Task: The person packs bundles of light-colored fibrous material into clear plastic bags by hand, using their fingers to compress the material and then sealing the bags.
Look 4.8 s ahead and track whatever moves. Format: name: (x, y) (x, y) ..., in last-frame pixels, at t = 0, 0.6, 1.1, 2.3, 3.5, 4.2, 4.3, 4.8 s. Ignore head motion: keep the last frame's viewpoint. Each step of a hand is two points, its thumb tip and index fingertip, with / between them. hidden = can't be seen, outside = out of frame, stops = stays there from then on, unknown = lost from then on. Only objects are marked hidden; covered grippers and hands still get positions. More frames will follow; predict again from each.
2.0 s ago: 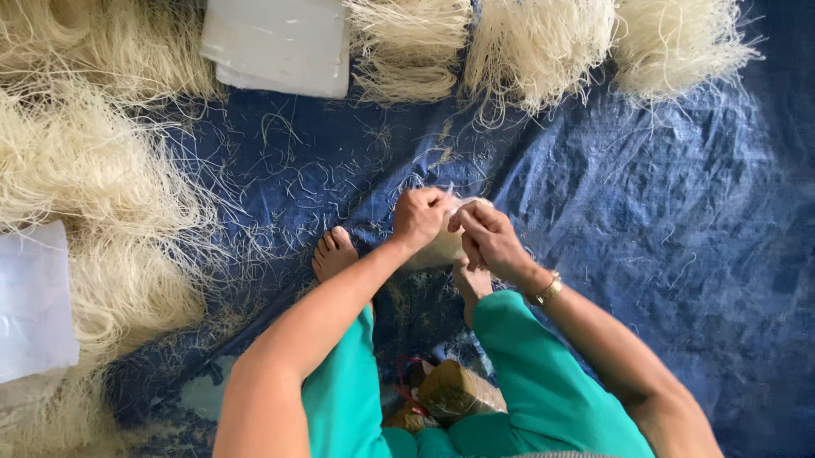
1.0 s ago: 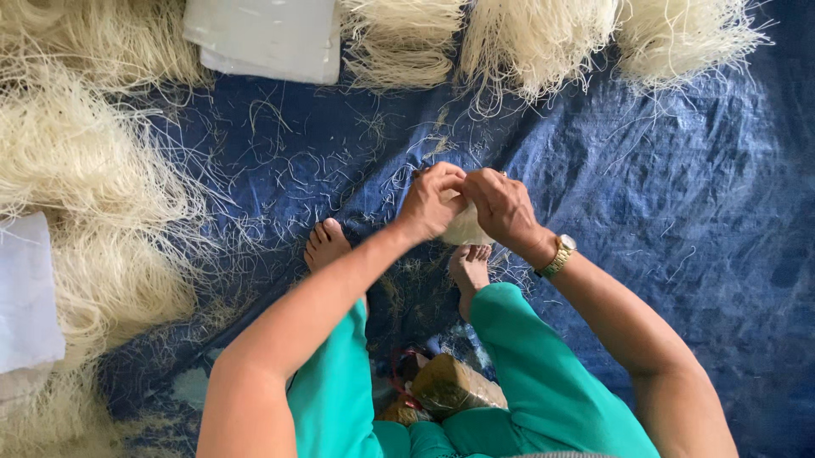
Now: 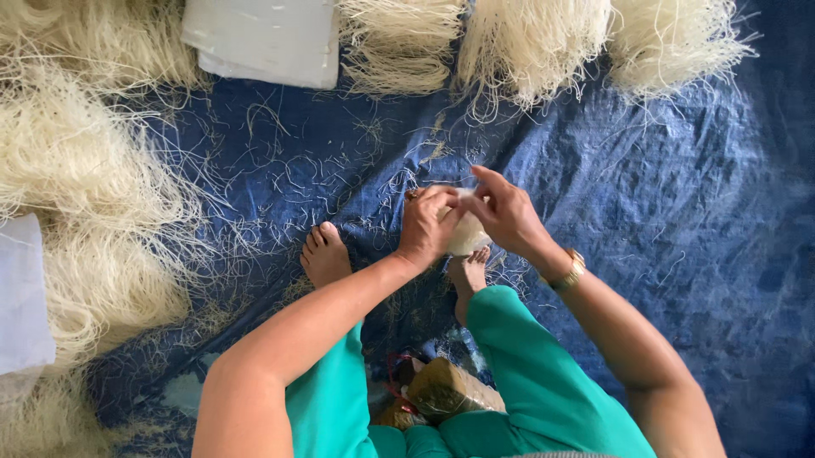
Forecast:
filled clear bag of noodles: (466, 225) (449, 233) (458, 339) (426, 211) (448, 217) (446, 218) (450, 216) (440, 203)
left hand: (469, 212)/(462, 217) (454, 258)/(459, 271) (332, 226)/(335, 237) (445, 224)/(444, 198) (453, 201)/(459, 207) (454, 213)/(452, 214) (452, 215)/(449, 211) (456, 221)/(444, 224)
right hand: (464, 210)/(470, 193) (488, 224)/(474, 238) (526, 409)/(529, 417) (431, 213)/(425, 219) (457, 196)/(450, 199) (455, 215)/(454, 207) (458, 213)/(456, 207) (457, 213)/(455, 218)

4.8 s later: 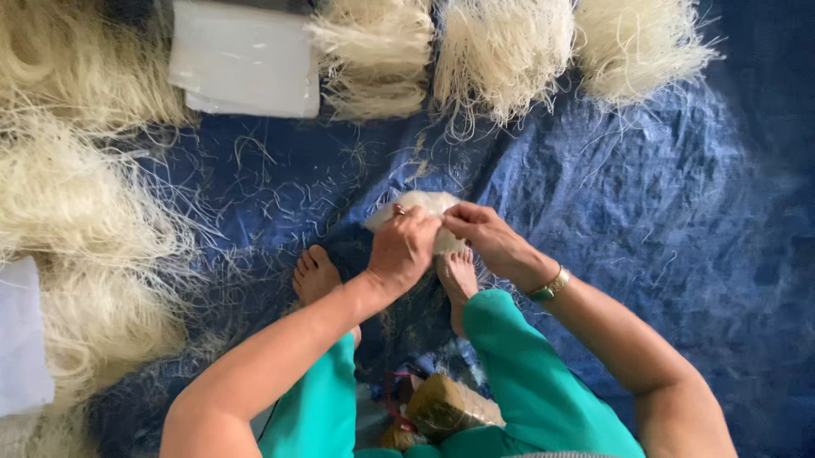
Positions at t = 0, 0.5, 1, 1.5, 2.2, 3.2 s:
filled clear bag of noodles: (427, 219) (438, 223) (431, 228) (426, 235) (437, 235) (399, 331)
left hand: (444, 235)/(433, 239) (438, 231)/(433, 243) (421, 247)/(416, 256) (419, 259)/(410, 268) (421, 248)/(417, 251) (349, 381)/(291, 272)
right hand: (443, 227)/(442, 232) (457, 240)/(451, 231) (453, 253)/(450, 247) (444, 264)/(428, 241) (438, 264)/(436, 250) (476, 429)/(453, 333)

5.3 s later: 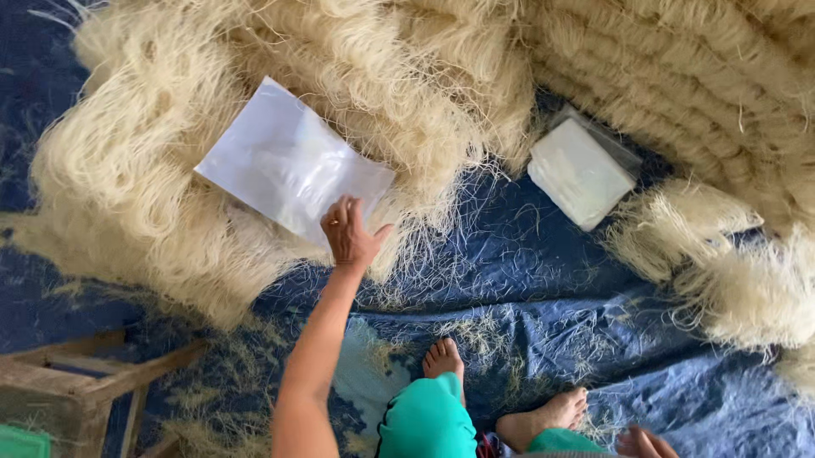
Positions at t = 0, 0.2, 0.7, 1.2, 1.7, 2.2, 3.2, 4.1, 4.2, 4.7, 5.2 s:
clear plastic bag: (293, 163) (293, 163) (403, 202) (563, 414) outside (553, 335) (539, 294) (526, 288) (523, 280) (489, 271) (473, 271)
left hand: (395, 232)/(361, 204) (344, 173)/(306, 139) (384, 272)/(399, 250) (485, 426)/(526, 402) (496, 420)/(511, 423) (492, 293)/(497, 289) (584, 329)/(576, 340) (483, 236)/(485, 233) (484, 227)/(484, 224) (498, 265)/(492, 266) (489, 296)/(483, 291)
right hand: (643, 441)/(638, 432) (604, 404)/(597, 394) (548, 393)/(556, 351) outside/(629, 404) outside (618, 336)/(617, 336) (558, 344)/(541, 328) (574, 334)/(572, 320) (560, 326)/(559, 319) (506, 311)/(509, 313) (510, 308)/(507, 313)

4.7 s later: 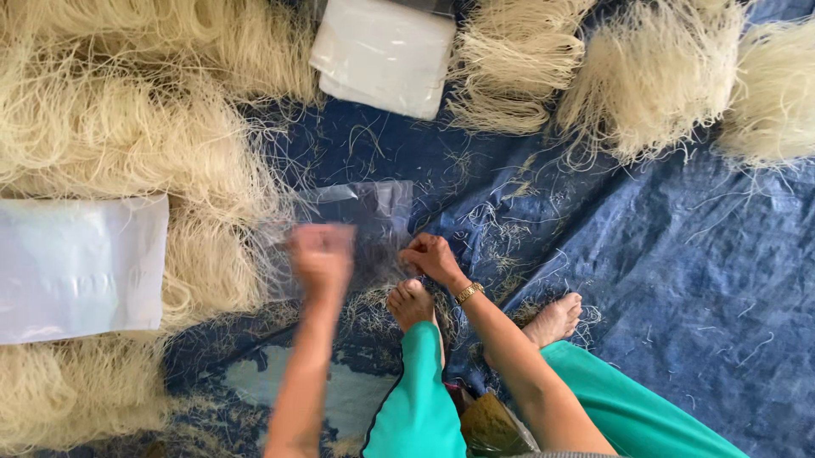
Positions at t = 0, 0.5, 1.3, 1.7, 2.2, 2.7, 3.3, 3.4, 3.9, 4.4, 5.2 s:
bundle of dried noodles: (516, 64) (516, 64) (516, 64) (505, 95) (502, 107) (468, 176) (507, 252) (500, 255) (429, 284) (430, 281) (439, 279)
left hand: (342, 228)/(338, 233) (374, 253)/(366, 251) (490, 146)/(458, 158) (501, 113)/(479, 132) (508, 104)/(471, 116) (492, 226)/(453, 172) (510, 294)/(475, 235) (499, 301)/(487, 247) (452, 305)/(452, 288) (379, 299)/(379, 299) (396, 241)/(391, 240)
right hand: (399, 259)/(405, 258) (402, 252)/(404, 258) (491, 25)/outside (503, 65)/(516, 63) (466, 74)/(481, 72) (494, 193)/(504, 112) (517, 295)/(542, 234) (525, 297)/(538, 229) (412, 337)/(424, 264) (432, 331)/(421, 264) (431, 327)/(419, 275)

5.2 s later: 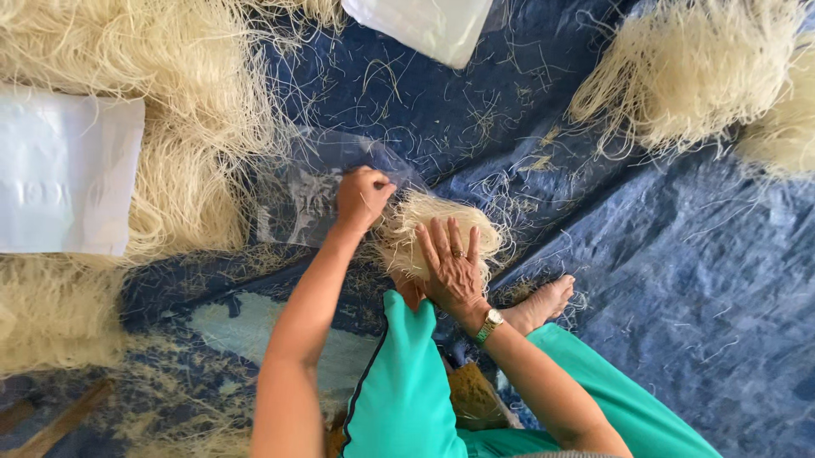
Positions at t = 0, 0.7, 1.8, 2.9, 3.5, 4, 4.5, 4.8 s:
clear plastic bag: (331, 187) (327, 185) (331, 187) (328, 192) (334, 199) (338, 132) (333, 143) (332, 131)
bundle of dried noodles: (439, 238) (441, 234) (435, 219) (444, 215) (440, 208) (428, 211) (430, 213) (423, 210)
left hand: (395, 193)/(389, 191) (388, 189)/(392, 189) (371, 225)/(372, 220) (377, 205)/(399, 175) (417, 206)/(438, 178) (380, 211)/(375, 211) (388, 225)/(371, 223) (365, 247)/(369, 222)
right hand: (421, 287)/(420, 231) (423, 276)/(407, 235) (420, 244)/(411, 192) (423, 249)/(405, 203) (419, 215)/(421, 204) (408, 208)/(419, 171) (404, 208)/(417, 170) (404, 209)/(419, 161)

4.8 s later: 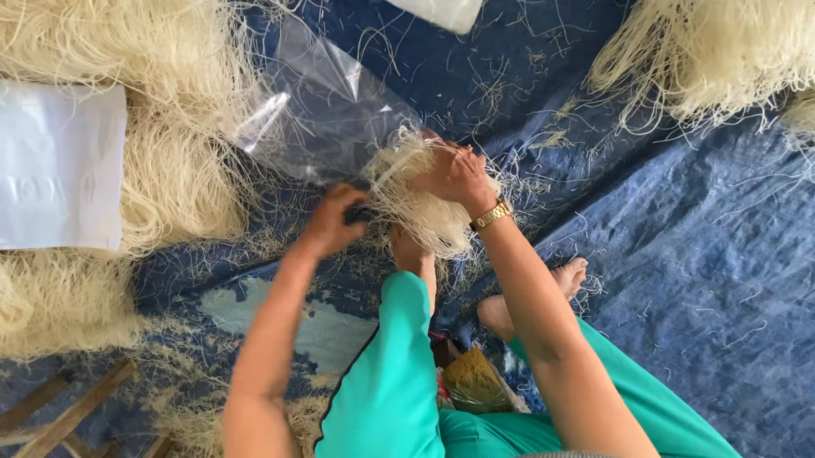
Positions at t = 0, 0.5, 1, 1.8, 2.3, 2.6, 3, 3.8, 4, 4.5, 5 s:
clear plastic bag: (325, 108) (343, 121) (346, 106) (338, 116) (340, 136) (366, 140) (341, 128) (357, 173) (385, 149) (364, 191) (374, 161)
bundle of dried noodles: (424, 193) (421, 204) (427, 203) (437, 197) (441, 201) (433, 194) (433, 196) (426, 191) (436, 193) (425, 200) (422, 191)
left hand: (365, 232)/(369, 205) (383, 210)/(374, 213) (394, 210)/(391, 206) (383, 193)/(385, 188) (403, 169)/(393, 150) (426, 218)/(432, 200) (380, 200)/(382, 197) (424, 202)/(422, 200) (429, 219)/(427, 213) (437, 246)/(408, 232) (410, 231)/(401, 221)
right hand: (405, 192)/(421, 138) (403, 199)/(426, 160) (414, 190)/(438, 159) (414, 215)/(434, 153) (419, 214)/(433, 153) (427, 210)/(440, 153) (413, 207)/(444, 149) (424, 216)/(439, 167) (440, 189)/(457, 192) (442, 228)/(474, 155) (429, 251)/(462, 197)

